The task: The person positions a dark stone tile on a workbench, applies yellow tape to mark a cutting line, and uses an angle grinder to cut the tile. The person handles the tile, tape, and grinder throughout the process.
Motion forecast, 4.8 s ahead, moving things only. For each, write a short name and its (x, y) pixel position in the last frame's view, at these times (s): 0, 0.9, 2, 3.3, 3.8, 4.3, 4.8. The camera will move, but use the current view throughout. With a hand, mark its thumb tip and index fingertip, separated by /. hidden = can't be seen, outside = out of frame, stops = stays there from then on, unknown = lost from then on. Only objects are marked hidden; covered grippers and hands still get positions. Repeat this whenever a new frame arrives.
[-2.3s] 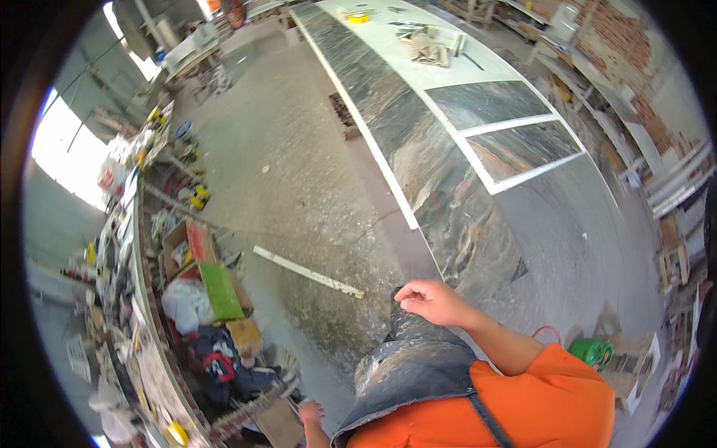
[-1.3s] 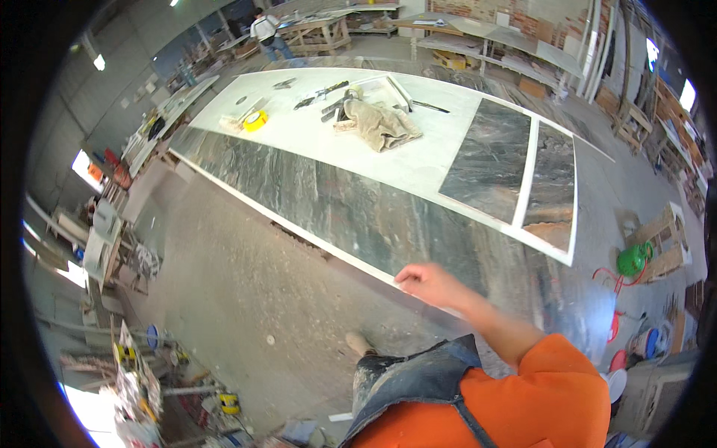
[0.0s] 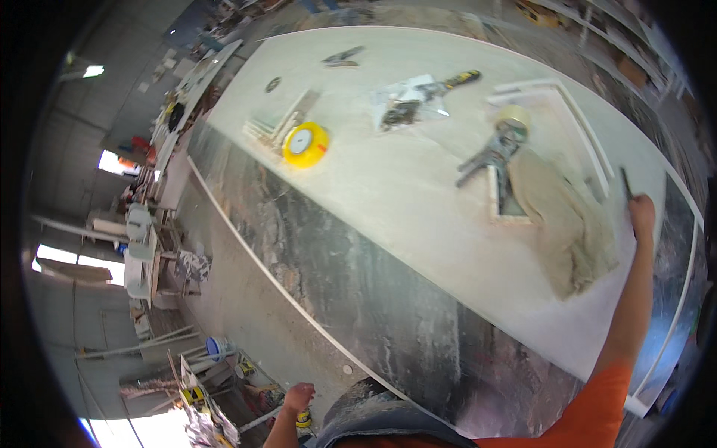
yellow tape roll: (305, 146) (305, 146) (319, 152) (244, 180) (241, 190) stops
thin dark blade tool: (627, 188) hidden hidden (218, 173) (212, 158) (207, 175) (222, 174)
left hand: (311, 390)/(314, 390) (255, 341)/(260, 341) (213, 266)/(217, 268) (185, 201)/(189, 203) (185, 148)/(185, 143) (201, 151)/(205, 141) (194, 147)/(197, 149)
right hand: (634, 202)/(636, 199) (316, 164)/(338, 157) (323, 182)/(325, 168) (240, 195)/(240, 188) (226, 173)/(228, 171) (215, 187)/(215, 193) (232, 187)/(235, 193)

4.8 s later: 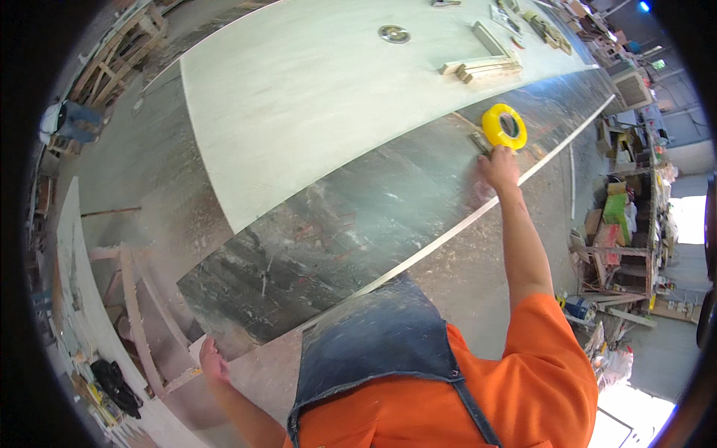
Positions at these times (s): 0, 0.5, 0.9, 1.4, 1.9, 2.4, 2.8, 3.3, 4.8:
dark marbled stone tile: (347, 230) (336, 235) (333, 231) (331, 229) (322, 240) (327, 223) (327, 221) (330, 228) (324, 228)
thin dark blade tool: (482, 147) (518, 204) stops
left hand: (209, 339)/(214, 335) (215, 337)/(218, 332) (208, 330)/(204, 329) (188, 298)/(190, 293) (176, 263)/(178, 258) (188, 184)/(190, 180) (188, 171)/(193, 165) (188, 188)/(188, 175) (187, 192)/(187, 178)
right hand: (482, 159)/(495, 153) (459, 192)/(462, 179) (457, 203)/(461, 188) (463, 234)/(472, 222) (460, 270)/(473, 259) (449, 305)/(462, 299) (438, 314)/(457, 312) (436, 326)/(452, 325) (438, 330)/(452, 324)

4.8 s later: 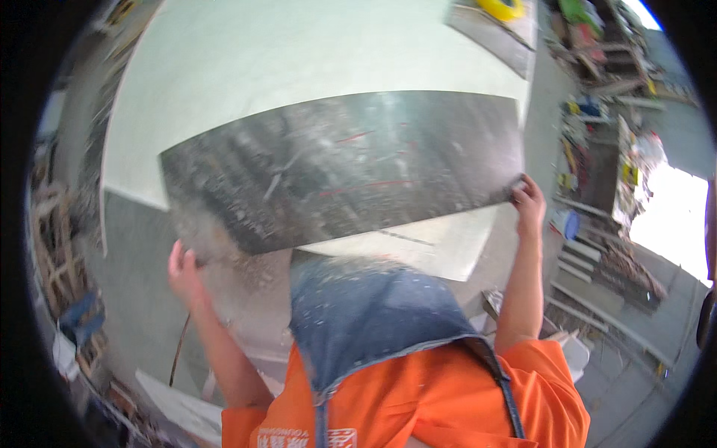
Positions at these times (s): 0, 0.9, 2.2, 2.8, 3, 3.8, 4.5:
dark marbled stone tile: (345, 168) (367, 160) (330, 168) (331, 165) (343, 161) stops
left hand: (189, 252)/(179, 242) (184, 254)/(173, 242) (197, 253)/(185, 240) (195, 248)/(171, 239) (308, 198)/(278, 167) (275, 207)/(245, 183) (329, 248)/(314, 197)
right hand: (515, 189)/(521, 176) (509, 190)/(518, 176) (518, 188)/(524, 173) (524, 183)/(536, 172) (471, 166)/(494, 141) (429, 163)/(449, 133) (416, 172)/(438, 139)

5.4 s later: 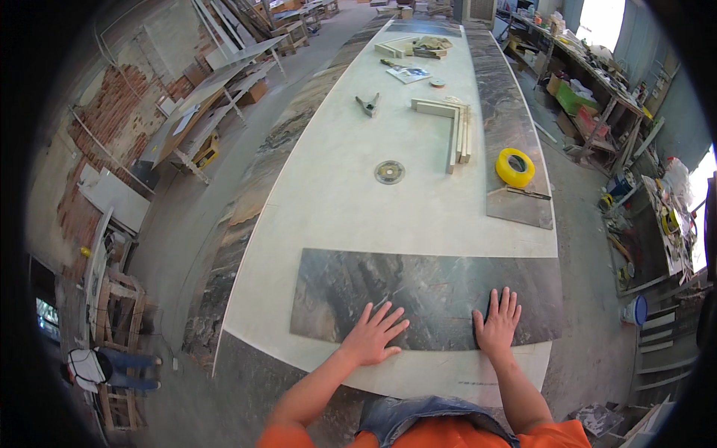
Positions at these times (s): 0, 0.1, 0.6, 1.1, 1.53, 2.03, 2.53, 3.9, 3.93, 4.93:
dark marbled stone tile: (428, 302) (423, 298) (459, 305) (488, 291) stops
left hand: (400, 351)/(408, 322) (397, 347)/(405, 318) (391, 344)/(398, 315) (433, 311)/(421, 283) (556, 333)/(557, 307) (573, 321)/(565, 313) (601, 245)/(595, 241) (641, 61)/(643, 51) (638, 58)/(639, 48) (588, 13)/(589, 7)
right hand: (477, 315)/(497, 292) (476, 313)/(496, 291) (508, 342)/(529, 329) (522, 414)/(518, 418) (551, 420)/(545, 424) (573, 377)/(568, 381) (602, 323)/(598, 330) (610, 183)/(609, 187) (610, 174)/(609, 177) (605, 29)/(599, 26)

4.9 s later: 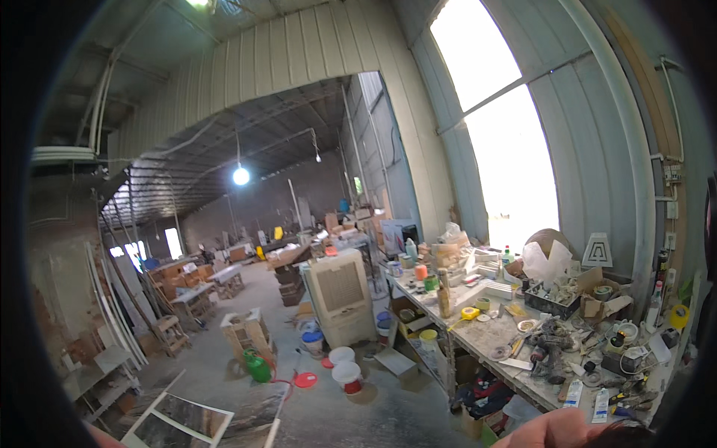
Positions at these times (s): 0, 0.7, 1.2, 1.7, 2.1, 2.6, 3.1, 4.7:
narrow stone strip with white edge: hidden hidden hidden (511, 337) (413, 386) outside hidden hidden
left hand: (471, 346)/(468, 271) (434, 290)/(431, 258) unknown
right hand: (622, 422)/outside (506, 319)/(500, 317) (525, 356)/(531, 347) (510, 347)/(508, 344) (434, 401)/(419, 399) outside unknown

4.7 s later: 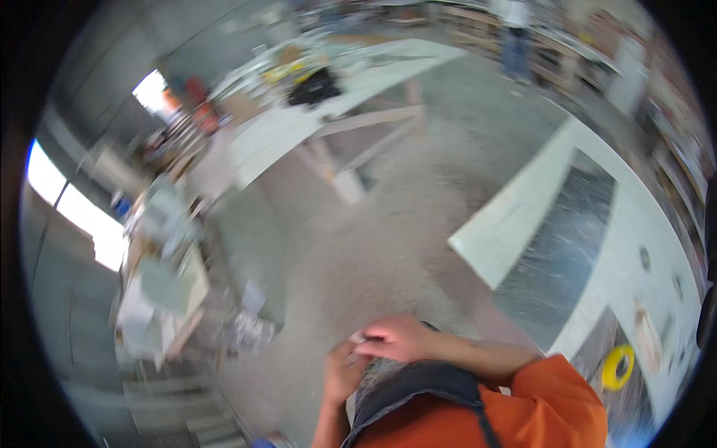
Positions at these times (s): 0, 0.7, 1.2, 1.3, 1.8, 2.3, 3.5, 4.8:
dark marbled stone tile: (563, 246) (563, 246) (563, 246) (563, 246) (563, 246) (563, 246) (563, 246) (571, 229)
narrow stone strip with white edge: (358, 339) (421, 175) (499, 131) (512, 131) (581, 167) (586, 174) (592, 177) (596, 179)
left hand: (374, 353)/(373, 344) (413, 174)/(420, 177) (494, 129)/(499, 133) (511, 129)/(514, 132) (573, 159)/(576, 161) (579, 165)/(580, 169) (586, 174)/(584, 170) (588, 170)/(592, 174)
right hand: (364, 352)/(362, 343) (399, 182)/(400, 173) (483, 151)/(489, 144) (499, 164)/(506, 160) (514, 193)/(520, 202) (523, 200)/(527, 208) (541, 212)/(560, 228) (457, 331)/(452, 351)

